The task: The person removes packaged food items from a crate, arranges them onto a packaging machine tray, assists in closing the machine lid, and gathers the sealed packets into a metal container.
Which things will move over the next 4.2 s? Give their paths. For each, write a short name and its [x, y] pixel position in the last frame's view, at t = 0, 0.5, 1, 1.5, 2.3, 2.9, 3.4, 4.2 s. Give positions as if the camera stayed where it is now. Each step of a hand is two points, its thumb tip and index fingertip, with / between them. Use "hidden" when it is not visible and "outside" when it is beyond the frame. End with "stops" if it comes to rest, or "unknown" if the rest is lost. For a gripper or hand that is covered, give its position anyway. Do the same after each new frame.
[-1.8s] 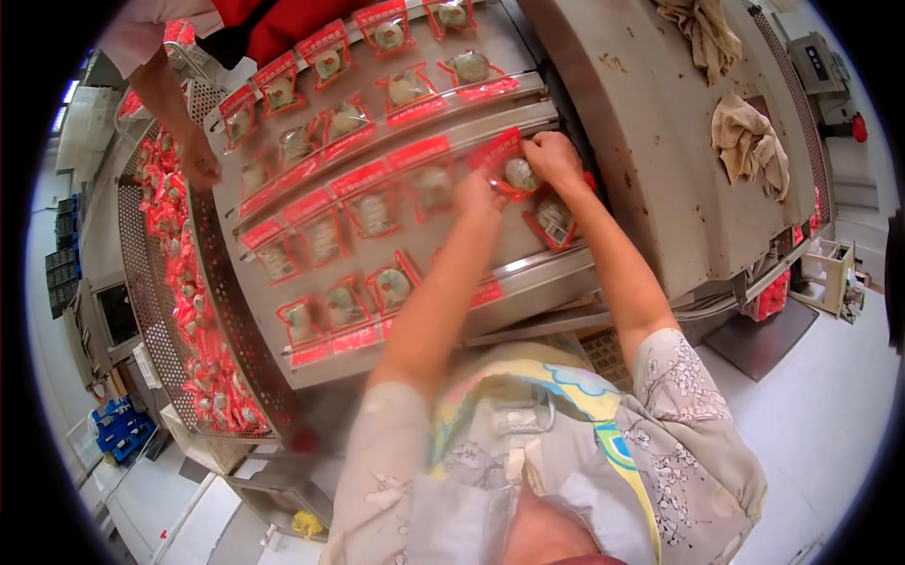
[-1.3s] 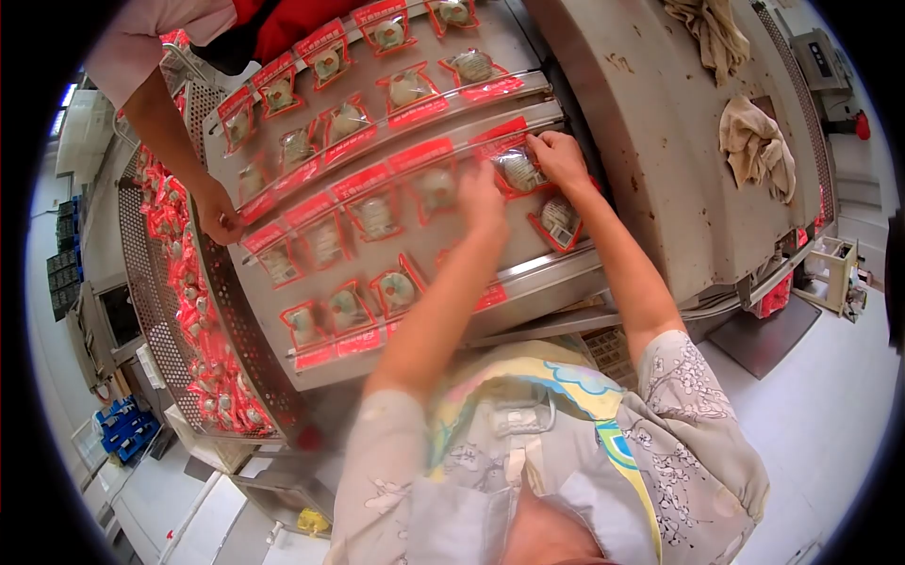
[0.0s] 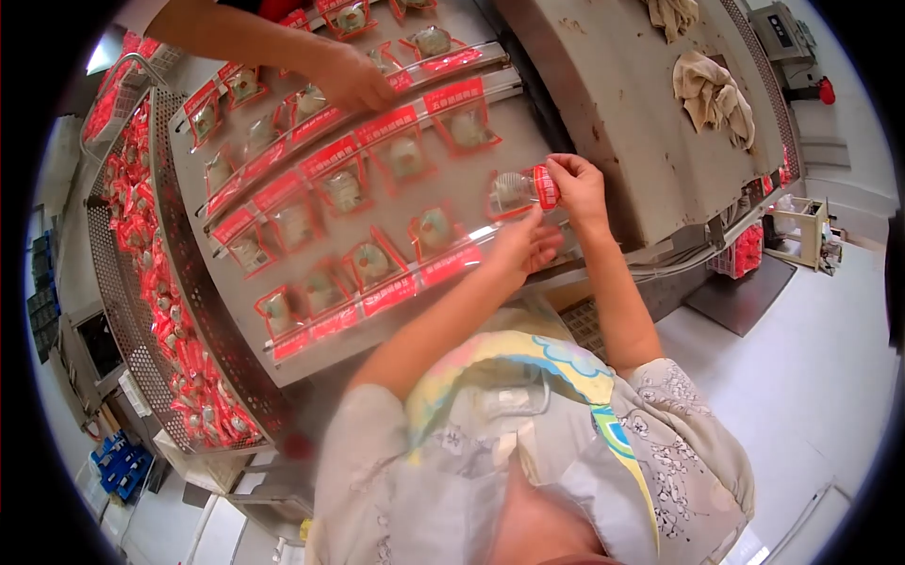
red and clear egg packet: [520, 191] [514, 202] [505, 188] [496, 187] [500, 198] [503, 207] stops
steel vacuum sealer lid: [651, 106] [651, 106] [651, 106] [651, 106] [651, 106] [651, 106] [651, 106] [642, 53]
left hand: [535, 204]/[547, 218] [509, 205]/[511, 215] [502, 218]/[492, 200] [487, 223]/[466, 187] [518, 241]/[521, 229] [465, 272]/[472, 265] [468, 277]/[478, 271] [490, 291]/[497, 268]
right hand: [548, 160]/[547, 157] [543, 186]/[552, 203] [538, 194]/[539, 196] [525, 195]/[533, 193] [513, 188]/[523, 190] [512, 251]/[513, 244] [606, 305]/[604, 295] [769, 186]/[768, 184]

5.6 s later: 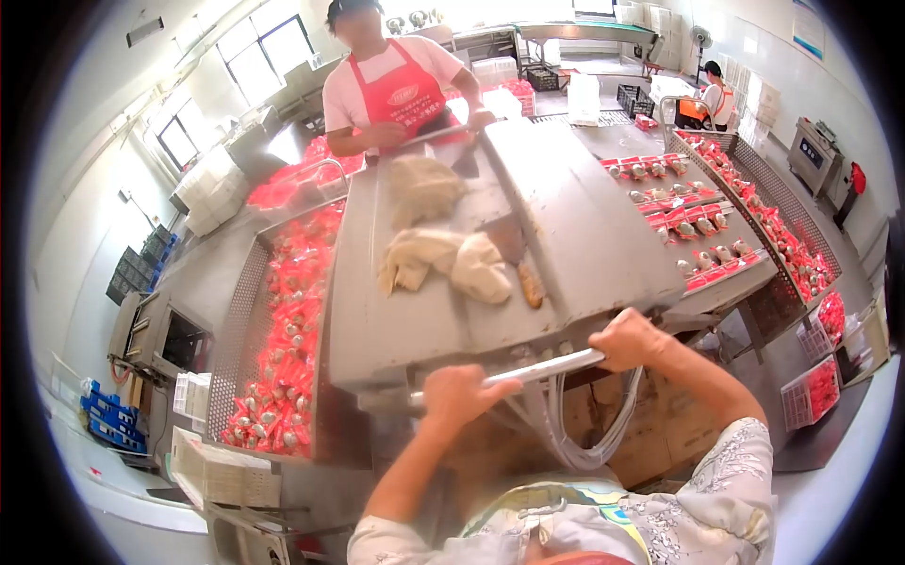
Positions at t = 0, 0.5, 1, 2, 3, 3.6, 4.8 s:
steel vacuum sealer lid: [488, 254] [500, 261] [678, 229] [748, 182] stops
bunch of sealed red egg packets: [715, 266] [715, 266] [715, 266] [712, 257] [784, 220] [785, 226] hidden
left hand: [517, 386]/[475, 388] [482, 388]/[463, 397] [622, 326]/[618, 304] [710, 258]/[693, 243] [781, 210]/[774, 210] [791, 240]/[786, 222] [670, 228]/[648, 219]
right hand: [605, 360]/[607, 348] [572, 379]/[576, 375] [677, 367]/[674, 335] [722, 251]/[720, 234] [793, 220]/[787, 220] [792, 234]/[798, 231] [714, 220]/[712, 208]

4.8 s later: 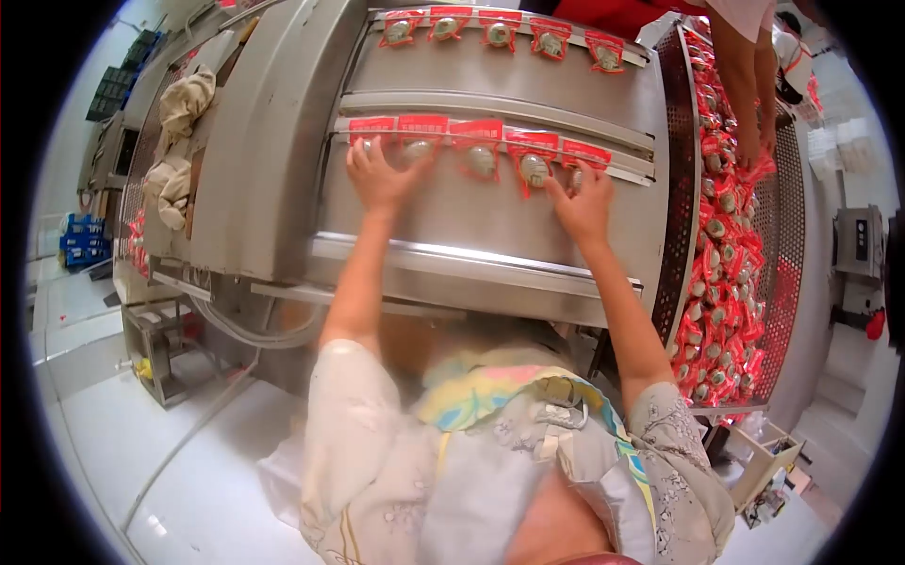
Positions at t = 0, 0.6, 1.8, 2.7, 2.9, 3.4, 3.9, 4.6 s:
bunch of sealed red egg packets: [478, 153] [491, 179] [739, 336] [741, 348] hidden hidden hidden hidden
left hand: [427, 158]/[374, 135] [438, 187]/[420, 176] [758, 341]/[754, 332] [746, 377]/[765, 363] [753, 371]/[770, 358] [708, 402]/[727, 389] [638, 415]/[667, 399] [515, 446]/[535, 439]
right hand: [544, 185]/[574, 161] [539, 210]/[565, 187] [759, 378]/[758, 360] [745, 384]/[752, 383] [751, 378]/[765, 373] [739, 358]/[757, 351] [626, 427]/[635, 423] [514, 454]/[524, 451]

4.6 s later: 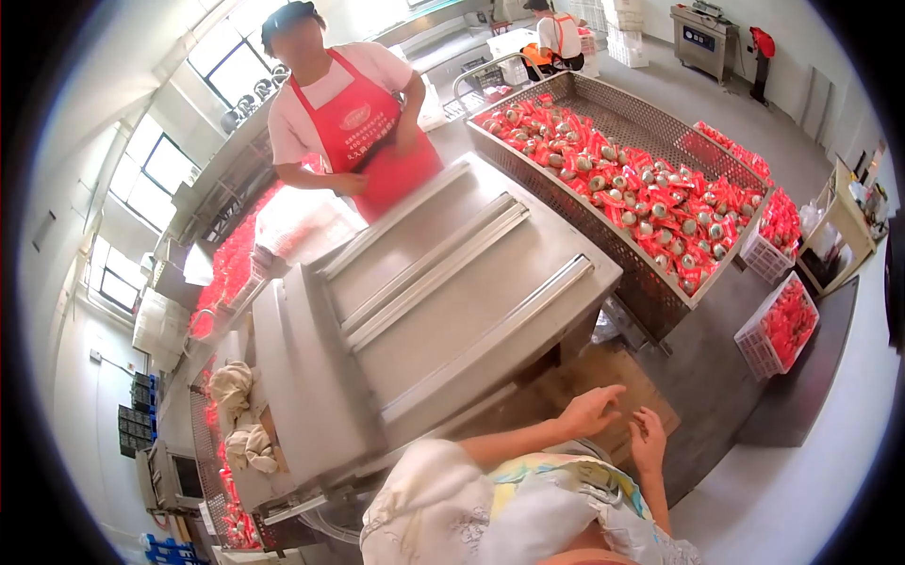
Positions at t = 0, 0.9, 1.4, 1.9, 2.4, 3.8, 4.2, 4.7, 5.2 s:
left hand: [615, 413]/[622, 393] [590, 535]/[597, 531] outside outside outside outside outside outside outside
right hand: [631, 426]/[636, 416] [575, 555]/[585, 553] outside outside outside outside outside outside outside

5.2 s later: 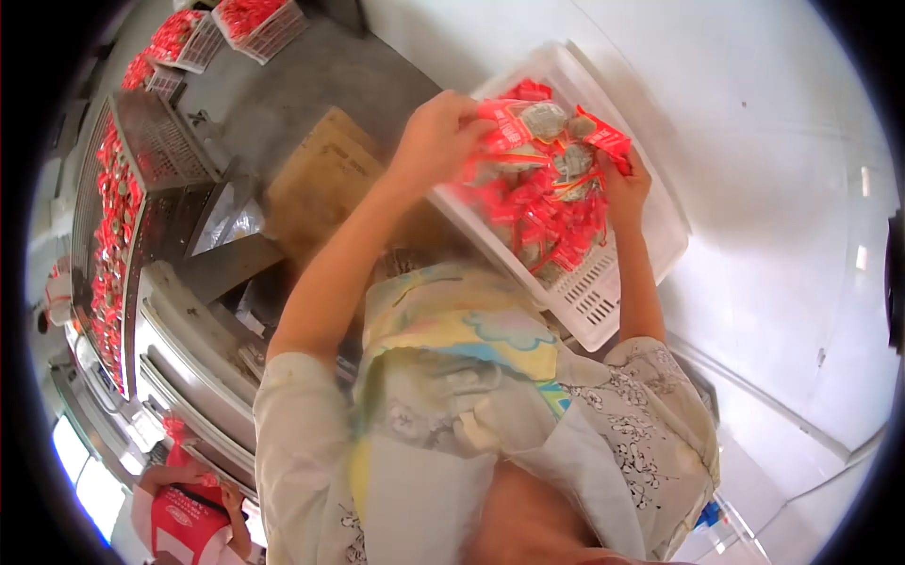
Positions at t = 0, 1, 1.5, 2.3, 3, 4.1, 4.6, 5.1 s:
handful of red egg packets: [512, 138] [204, 426] [195, 424] [208, 409] [208, 409] [208, 409] [208, 409] hidden
handful of red egg packets: [587, 153] [177, 364] [182, 364] [164, 374] stops
red and clear egg packet: hidden hidden hidden [234, 435] [274, 456] [276, 465] [272, 472] [267, 471]
left hand: [490, 125]/[471, 126] [199, 438]/[204, 440] [194, 432]/[196, 447] [239, 445]/[239, 441] [283, 466]/[283, 456] [288, 473]/[292, 473] [284, 477]/[291, 482] [239, 433]/[244, 434]
right hand: [600, 152]/[607, 149] [157, 403]/[155, 404] [155, 401]/[154, 399] [168, 422]/[166, 421] [260, 469]/[260, 458] [258, 478]/[253, 478] [251, 482]/[249, 477] [215, 426]/[215, 421]

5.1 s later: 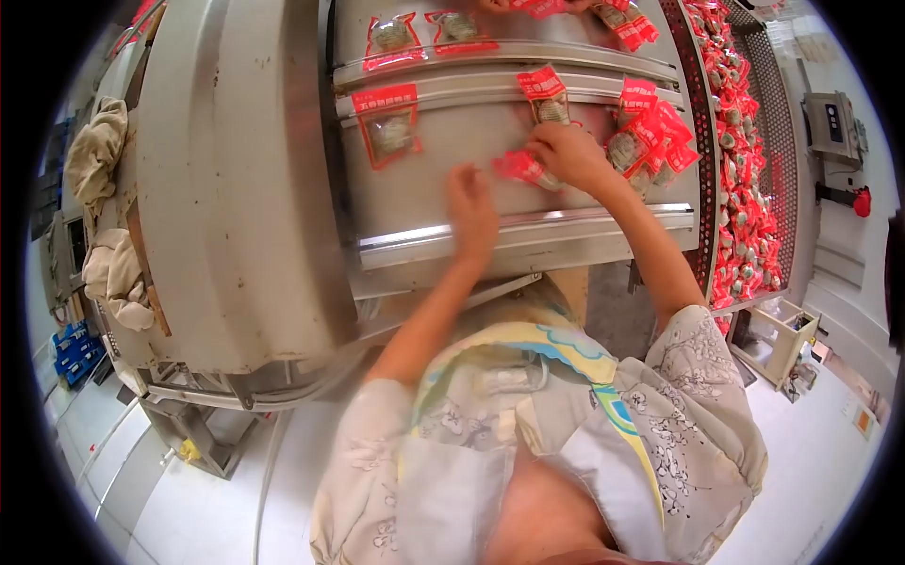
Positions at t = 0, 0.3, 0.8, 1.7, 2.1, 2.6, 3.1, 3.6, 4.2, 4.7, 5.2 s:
red and clear egg packet: [527, 168] [498, 139] [471, 142] [449, 107] [454, 114] stops
red and clear egg packet: hidden [574, 156] [574, 156] [574, 156] [554, 170] [570, 199] [494, 234] [448, 232] [416, 209] [414, 218] [404, 225]
left hand: [483, 175]/[472, 165] [493, 147]/[485, 136] [440, 134]/[442, 142] [465, 143]/[467, 119] [507, 162]/[500, 138] [561, 192]/[560, 193] [482, 246]/[483, 243] [439, 258]/[435, 251] [390, 227]/[382, 212] [421, 259]/[416, 247] [413, 265]/[417, 256]
right hand: [533, 146]/[534, 143] [511, 122]/[510, 129] [489, 114]/[495, 123] [462, 78]/[465, 71] [552, 170]/[548, 158] [593, 210]/[598, 204] [519, 209]/[508, 232] [463, 228]/[475, 227] [435, 221]/[454, 214] [430, 202]/[445, 213] [415, 186]/[429, 188]

